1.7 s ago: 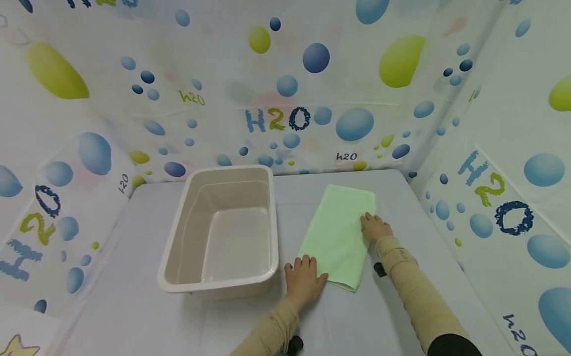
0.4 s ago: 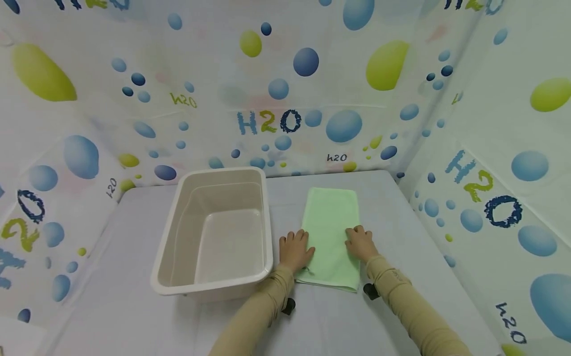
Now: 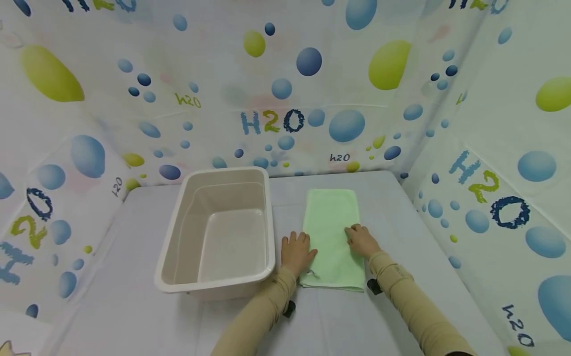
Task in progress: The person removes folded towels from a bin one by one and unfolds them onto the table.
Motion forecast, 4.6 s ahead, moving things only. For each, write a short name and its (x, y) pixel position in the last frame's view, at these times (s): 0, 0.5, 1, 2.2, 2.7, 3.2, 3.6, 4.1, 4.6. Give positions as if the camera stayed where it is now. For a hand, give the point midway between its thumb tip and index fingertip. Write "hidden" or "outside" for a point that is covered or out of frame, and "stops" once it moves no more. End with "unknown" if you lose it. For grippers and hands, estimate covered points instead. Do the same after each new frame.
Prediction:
left hand: (305, 243) (303, 251) (298, 252) (289, 248) (292, 247) (290, 248) (294, 248) stops
right hand: (339, 235) (333, 233) (333, 236) (287, 232) (289, 232) (293, 233) (295, 230) (305, 230) (307, 220)

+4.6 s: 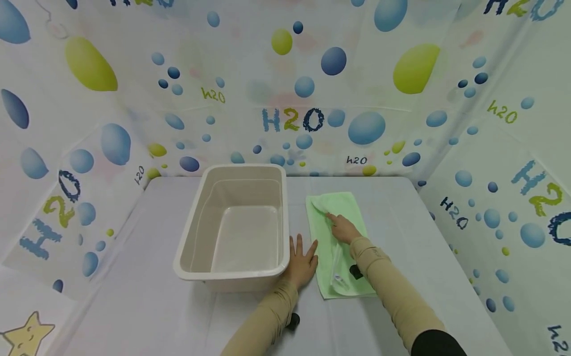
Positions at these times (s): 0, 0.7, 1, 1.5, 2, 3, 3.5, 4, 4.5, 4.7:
right hand: (322, 220) (318, 221) (318, 221) (325, 219) (325, 226) (331, 227) (343, 229) (354, 229) (365, 230) (369, 228)

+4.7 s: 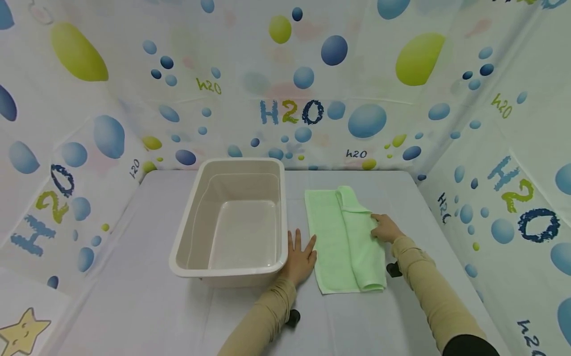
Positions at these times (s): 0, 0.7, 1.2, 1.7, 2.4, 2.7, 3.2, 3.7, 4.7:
light green towel: (346, 237) (355, 236) (365, 238) (364, 239) (365, 238) stops
right hand: (367, 224) (393, 226) (407, 227) (410, 229) (405, 223) (405, 223) (421, 234) (428, 245) (427, 235)

